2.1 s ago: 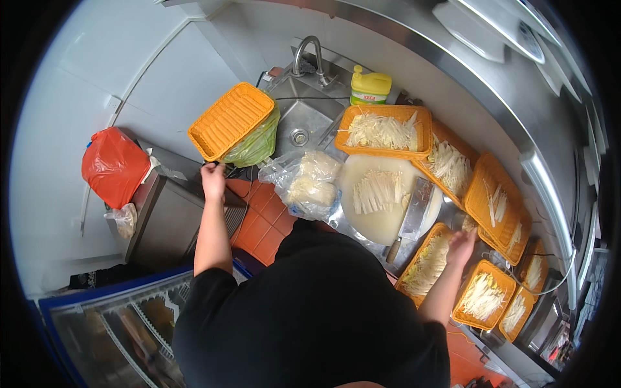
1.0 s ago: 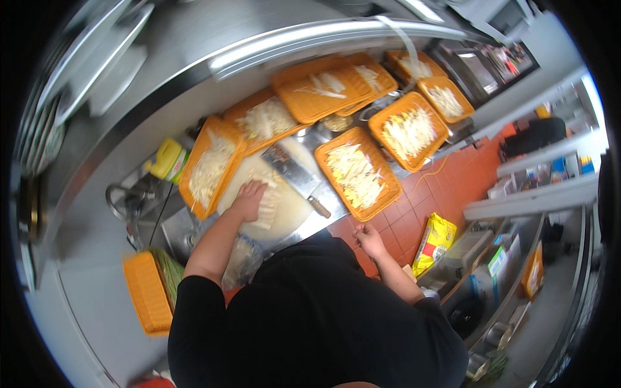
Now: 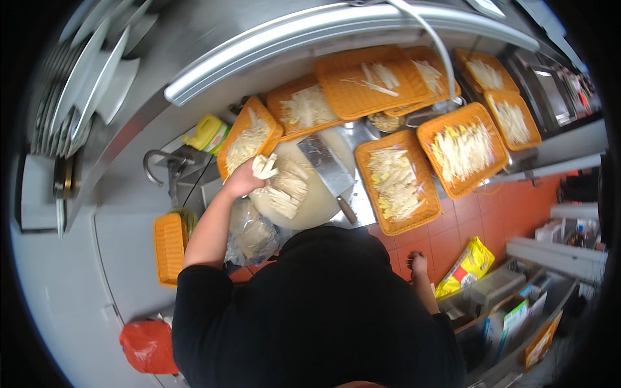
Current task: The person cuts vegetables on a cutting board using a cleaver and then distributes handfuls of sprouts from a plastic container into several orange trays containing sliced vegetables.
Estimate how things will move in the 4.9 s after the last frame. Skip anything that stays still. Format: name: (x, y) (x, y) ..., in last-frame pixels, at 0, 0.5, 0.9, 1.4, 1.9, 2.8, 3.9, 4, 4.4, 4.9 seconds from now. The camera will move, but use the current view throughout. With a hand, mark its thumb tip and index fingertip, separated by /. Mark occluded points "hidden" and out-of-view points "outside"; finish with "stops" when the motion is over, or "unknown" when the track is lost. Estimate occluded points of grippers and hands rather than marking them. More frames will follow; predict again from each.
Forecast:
bunch of cut enoki mushrooms: (263, 167) (297, 118) (336, 86) (344, 88) (371, 87) (360, 86) stops
bunch of cut enoki mushrooms: (285, 194) (285, 194) (285, 194) (285, 194) (285, 194) (294, 195) (299, 182) (284, 174) (180, 218) (189, 248)
left hand: (268, 182)/(268, 167) (309, 117)/(306, 113) (362, 88)/(354, 88) (325, 77)/(320, 74) (368, 73)/(360, 69) (282, 195)/(298, 176) (292, 188)/(293, 177) (279, 179)/(274, 165) (174, 216)/(170, 209) (175, 247)/(177, 244)
right hand: (413, 254)/(412, 253) (404, 267)/(403, 265) (421, 266)/(420, 265) (420, 261)/(419, 260) (424, 254)/(423, 254) (424, 258)/(423, 259) (403, 290)/(403, 287) (406, 280)/(405, 278) (394, 248)/(394, 247) (376, 250)/(378, 249)

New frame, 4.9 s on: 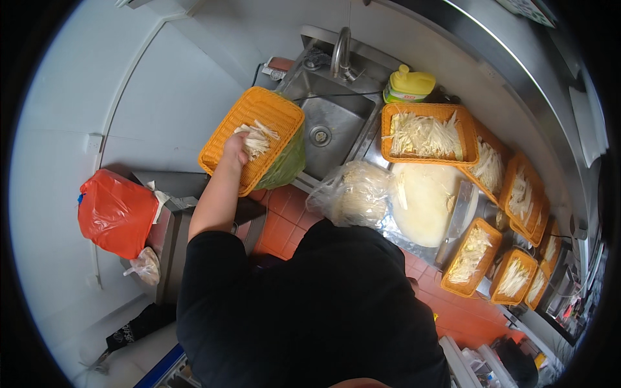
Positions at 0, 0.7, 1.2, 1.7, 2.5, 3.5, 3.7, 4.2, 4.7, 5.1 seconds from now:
left hand: (248, 130)/(253, 129) (258, 144)/(258, 132) (242, 153)/(246, 143) (241, 133)/(246, 121) (233, 128)/(239, 124) (257, 125)/(261, 120) (248, 125)/(248, 122) (241, 142)/(251, 137) (247, 140)/(250, 131) (382, 184)/(389, 179)
right hand: (405, 281)/(404, 280) (409, 282)/(408, 281) (406, 288)/(406, 287) (405, 283)/(403, 281) (399, 280)/(397, 281) (408, 280)/(407, 278) (404, 282)/(404, 279) (404, 278)/(405, 274) (403, 282)/(402, 281) (440, 244)/(449, 242)

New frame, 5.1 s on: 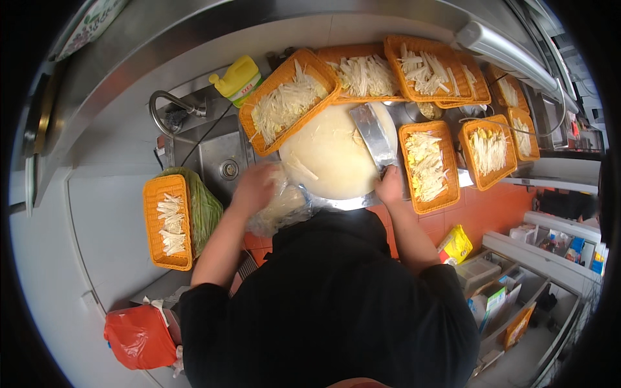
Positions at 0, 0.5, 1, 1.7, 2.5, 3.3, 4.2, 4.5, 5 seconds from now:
small clump of enoki stalks: (305, 170) (313, 159) (230, 206) (168, 218) hidden hidden hidden hidden hidden
cleaver with wooden handle: (373, 138) (399, 148) (392, 156) (392, 161) (417, 178) (383, 141) (374, 141) stops
round mushroom root ends: (359, 138) (359, 138) (359, 138) (359, 138) (370, 135) (250, 209) hidden hidden hidden
left hand: (270, 181)/(273, 172) (309, 165)/(309, 160) (228, 200)/(229, 193) (160, 217)/(157, 216) (373, 140)/(358, 123) (251, 210)/(244, 202) (234, 253)/(229, 248) (251, 230)/(248, 228) (257, 240)/(252, 238)
right hand: (381, 177)/(389, 168) (399, 190)/(404, 183) (400, 187)/(399, 183) (398, 190)/(398, 190) (413, 211)/(413, 211) (389, 184)/(391, 164) (393, 239)/(370, 220) unknown

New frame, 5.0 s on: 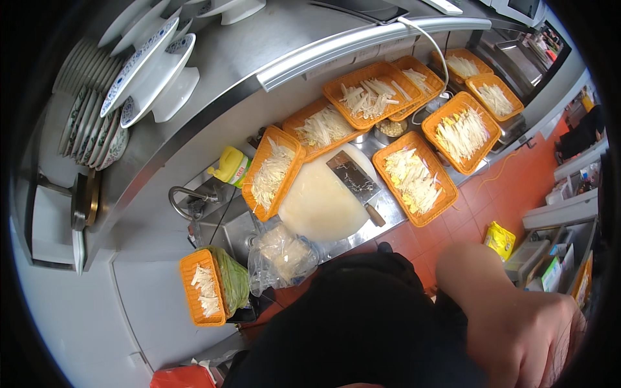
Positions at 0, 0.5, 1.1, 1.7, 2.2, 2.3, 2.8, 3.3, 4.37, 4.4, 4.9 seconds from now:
left hand: (287, 296)/(284, 296) (298, 297)/(293, 296) (300, 297)/(295, 296) (302, 295)/(298, 294) (308, 301)/(306, 300) (308, 301)/(306, 300) (303, 304)/(301, 304) (300, 307)/(298, 307) (298, 312)/(297, 314) (298, 311)/(297, 313) (273, 275)/(245, 280)

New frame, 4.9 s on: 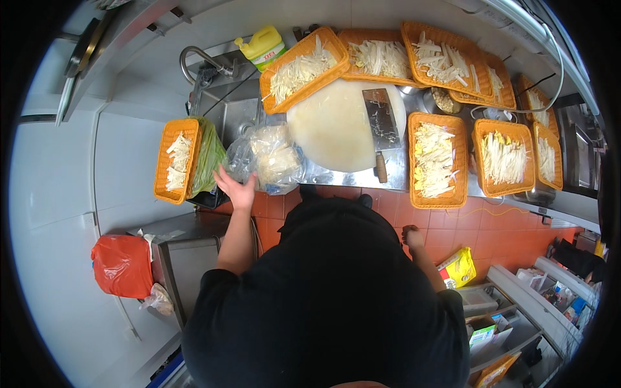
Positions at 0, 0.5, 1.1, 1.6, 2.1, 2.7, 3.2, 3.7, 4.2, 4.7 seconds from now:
clear plastic bag of enoki mushrooms: (271, 158) (270, 159) (252, 153) (434, 194) (399, 276) (382, 330) (380, 358) (382, 346) (375, 348) (375, 348)
left hand: (249, 174)/(218, 167) (266, 160)/(244, 154) (226, 152)/(229, 148) (378, 221)/(386, 225) (398, 259)/(425, 260) (379, 219)/(388, 216) (324, 199)/(322, 193) (328, 212)/(326, 202) (299, 214)/(293, 212) (271, 202)/(273, 200)
right hand: (405, 230)/(402, 229) (406, 234)/(403, 234) (404, 229)/(403, 228) (389, 198)/(433, 173) (393, 278)/(395, 278) (381, 339)/(382, 336) (376, 366)/(376, 363) (386, 347)/(383, 339) (404, 314)/(401, 312) (407, 261)/(408, 259)

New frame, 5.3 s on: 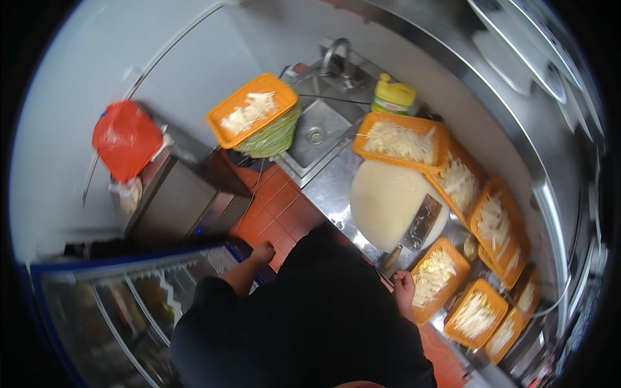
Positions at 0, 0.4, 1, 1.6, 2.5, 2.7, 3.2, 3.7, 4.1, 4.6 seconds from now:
blue-framed glass fridge door: (131, 310) (131, 310) (165, 345) (167, 341) (182, 193) (176, 183) (174, 185) (204, 269) (196, 337) (169, 343)
clear plastic container of bean sprouts: hidden hidden hidden hidden (220, 311) (217, 308) (257, 309) (286, 355) (296, 360) (288, 347)
left hand: (273, 253)/(271, 251) (262, 346)/(254, 350) (242, 341)/(235, 349) (252, 345)/(243, 347) (221, 323)/(220, 317) (230, 314)/(229, 311) (271, 349)/(270, 344) (293, 387)/(292, 382) outside (286, 369)/(285, 365)
right hand: (395, 276)/(395, 274) (358, 241)/(357, 238) (327, 274)/(324, 272) (290, 316)/(284, 311) (245, 202)/(236, 192) (238, 188)/(230, 176) (239, 191)/(232, 175) (246, 299)/(241, 284) (236, 364)/(220, 362) (286, 341)/(275, 331)

